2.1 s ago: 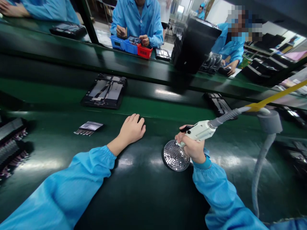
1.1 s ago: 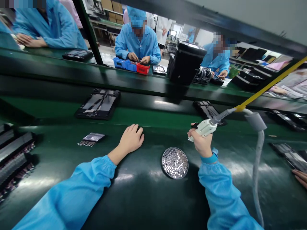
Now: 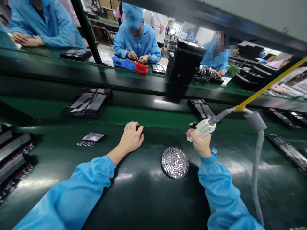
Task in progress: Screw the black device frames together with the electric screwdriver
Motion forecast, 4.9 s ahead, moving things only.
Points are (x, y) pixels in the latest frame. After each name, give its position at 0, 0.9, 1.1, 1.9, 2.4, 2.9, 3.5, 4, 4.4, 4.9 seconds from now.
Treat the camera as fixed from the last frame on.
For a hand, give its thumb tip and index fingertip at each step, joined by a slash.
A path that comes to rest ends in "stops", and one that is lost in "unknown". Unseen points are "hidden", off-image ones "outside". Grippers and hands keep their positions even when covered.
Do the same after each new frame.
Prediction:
white electric screwdriver: (203, 128) (203, 126) (198, 124) (214, 114) (221, 113) (208, 119) stops
black device frame: (201, 109) (201, 109) (201, 109) (194, 110) (191, 110) (147, 181) (138, 181) stops
small black flex strip: hidden hidden hidden hidden hidden hidden hidden (99, 133) (128, 135) (155, 138)
right hand: (189, 130)/(191, 126) (190, 129)/(192, 120) (188, 125)/(186, 126) (207, 115)/(206, 112) (212, 115)/(213, 113) (199, 122)/(200, 119) (200, 122)/(200, 123) stops

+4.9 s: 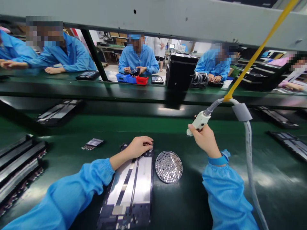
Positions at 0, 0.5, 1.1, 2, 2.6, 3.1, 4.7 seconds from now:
white electric screwdriver: (200, 122) (200, 122) (206, 123) (153, 139) (150, 139) (157, 139) (153, 152)
left hand: (151, 146)/(152, 146) (150, 149)/(153, 149) (149, 161)/(153, 147) (154, 177)/(153, 160) (154, 177)/(153, 161) (152, 176)/(152, 159) (152, 181)/(153, 162)
right hand: (189, 125)/(191, 126) (189, 125)/(192, 126) (193, 124)/(195, 120) (145, 145)/(143, 138) (143, 145)/(141, 140) (152, 144)/(150, 135) (149, 157)/(146, 146)

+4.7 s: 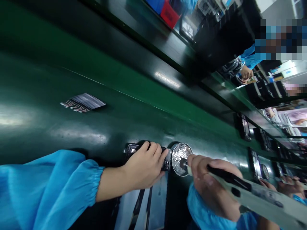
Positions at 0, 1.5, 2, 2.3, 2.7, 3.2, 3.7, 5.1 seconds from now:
white electric screwdriver: (254, 197) (252, 185) (271, 159) (254, 146) (247, 140) (234, 137) (238, 160) (220, 153)
black device frame: (143, 190) (143, 190) (143, 190) (142, 190) (164, 91) (131, 57) stops
left hand: (166, 171)/(167, 149) (164, 170)/(165, 151) (159, 169)/(164, 160) (144, 223)/(154, 213) (145, 111)/(153, 104) (150, 125)/(154, 117) (155, 127)/(158, 118) (156, 128)/(159, 119)
right hand: (207, 175)/(216, 165) (220, 168)/(230, 157) (237, 147)/(247, 144) (232, 138)/(237, 138) (226, 135)/(229, 136) (220, 132)/(223, 128) (212, 152)/(217, 146) (198, 147)/(204, 141)

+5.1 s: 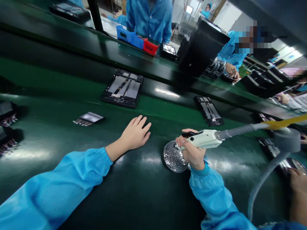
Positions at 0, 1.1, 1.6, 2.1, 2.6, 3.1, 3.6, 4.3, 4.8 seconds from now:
white electric screwdriver: (201, 140) (216, 125) (231, 126) (228, 131) (229, 132) (228, 132) (227, 131) (229, 135) (198, 139)
black device frame: (209, 111) (222, 107) (193, 110) (138, 183) (135, 179) stops
small black flex strip: hidden hidden hidden hidden hidden (139, 126) (152, 130) hidden hidden
left hand: (149, 132)/(151, 124) (212, 120)/(213, 115) (154, 114)/(164, 109) (115, 167)/(120, 150) (104, 118)/(98, 121) (142, 123)/(140, 124) (152, 133)/(155, 131) (149, 159)/(156, 144) (156, 166)/(157, 151)
right hand: (182, 139)/(186, 132) (210, 128)/(213, 129) (220, 130)/(220, 131) (212, 130)/(214, 126) (211, 130)/(213, 127) (210, 130)/(213, 127) (209, 130)/(212, 126) (207, 131)/(212, 127) (171, 137)/(173, 129)

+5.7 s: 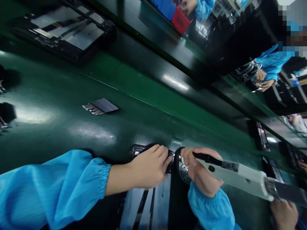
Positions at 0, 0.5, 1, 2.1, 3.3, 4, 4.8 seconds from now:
white electric screwdriver: (233, 174) (232, 174) (261, 182) (244, 177) (233, 195) (255, 191) (275, 164)
left hand: (169, 174)/(170, 156) (169, 174)/(170, 156) (167, 173)/(170, 157) (167, 172)/(170, 156) (169, 173)/(169, 157) (167, 174)/(169, 156) (157, 174)/(156, 169)
right hand: (191, 159)/(197, 152) (189, 158)/(194, 155) (226, 161)/(224, 156) (210, 161)/(216, 156) (188, 173)/(192, 169) (212, 170)/(222, 160) (246, 148)/(255, 147)

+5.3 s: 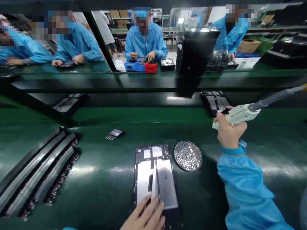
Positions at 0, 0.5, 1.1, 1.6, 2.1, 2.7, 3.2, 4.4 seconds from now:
white electric screwdriver: (238, 116) (229, 114) (210, 132) (207, 131) (230, 132) (217, 128) (232, 124) (233, 126)
black device frame: (154, 140) (151, 104) (138, 103) stops
black device frame: (217, 103) (217, 103) (217, 103) (217, 103) (217, 103) (200, 100) (173, 109) (147, 170)
right hand: (217, 112)/(225, 108) (213, 116)/(214, 115) (190, 134)/(193, 129) (188, 134)/(192, 129) (202, 133)/(205, 126) (202, 127)/(204, 123) (214, 124)/(217, 120) (212, 127)/(216, 122)

